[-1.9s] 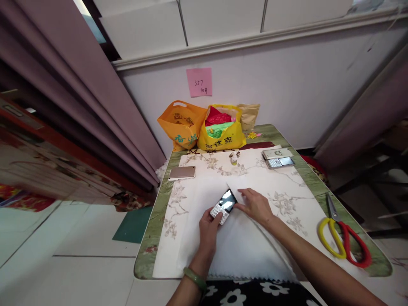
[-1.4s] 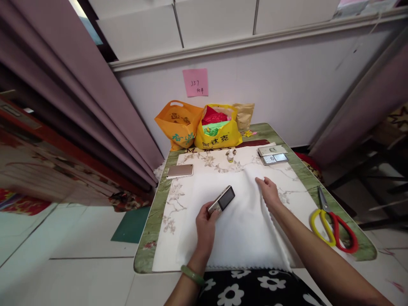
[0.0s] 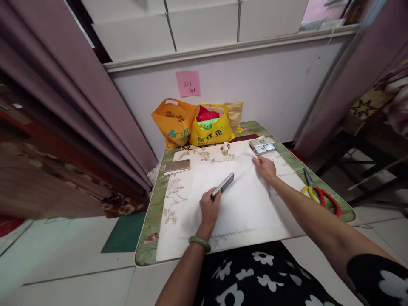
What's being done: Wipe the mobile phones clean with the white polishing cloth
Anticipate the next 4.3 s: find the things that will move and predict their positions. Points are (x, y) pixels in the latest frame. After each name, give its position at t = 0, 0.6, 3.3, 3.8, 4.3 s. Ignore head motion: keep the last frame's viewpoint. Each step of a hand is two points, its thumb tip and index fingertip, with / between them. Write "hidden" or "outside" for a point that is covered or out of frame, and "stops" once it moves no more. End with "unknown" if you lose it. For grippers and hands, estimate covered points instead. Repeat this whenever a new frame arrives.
silver keypad mobile phone: (222, 186) (216, 203) hidden (219, 195) (217, 194)
white polishing cloth: (242, 200) (226, 207) (223, 210) stops
left hand: (219, 195)/(218, 191) (218, 207)/(216, 202) unknown
right hand: (254, 160)/(255, 163) (230, 184)/(227, 183) (218, 192)/(209, 185) (225, 170)/(217, 171) (238, 178)/(232, 175)

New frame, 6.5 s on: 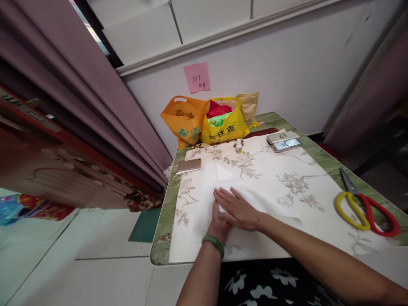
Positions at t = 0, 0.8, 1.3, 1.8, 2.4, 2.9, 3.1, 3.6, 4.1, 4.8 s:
silver keypad mobile phone: hidden hidden (230, 210) hidden hidden (232, 200) (231, 200) (233, 198) (241, 190) (236, 160)
white polishing cloth: (241, 208) (235, 208) (237, 210) (236, 211) (236, 210) (245, 217) (245, 217) (239, 220) (250, 218) (252, 211)
right hand: (219, 216)/(214, 196) (231, 187)/(228, 188) (216, 193)/(215, 179) (217, 203)/(212, 188) (220, 208)/(213, 192) (235, 170)/(231, 173) (249, 162)/(241, 170) (233, 184)/(234, 182) (242, 173)/(240, 179) (247, 168)/(241, 173)

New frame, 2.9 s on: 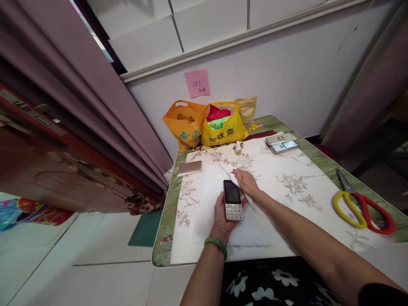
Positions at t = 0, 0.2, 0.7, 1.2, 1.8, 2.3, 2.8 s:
silver keypad mobile phone: (233, 200) (232, 200) (233, 197) (241, 189) (236, 161) (244, 188) (237, 174)
white polishing cloth: (245, 217) (246, 216) (240, 219) (250, 217) (253, 211) (251, 216) (250, 211)
left hand: (223, 191)/(232, 187) (223, 191)/(232, 185) (227, 191)/(231, 189) (239, 179)/(239, 183) (234, 159)/(235, 163) (249, 179)/(247, 183) (217, 168)/(225, 173)
right hand: (236, 170)/(231, 174) (249, 162)/(241, 170) (234, 184)/(234, 182) (243, 173)/(241, 179) (247, 168)/(242, 173) (251, 168)/(247, 176) (252, 167)/(246, 174)

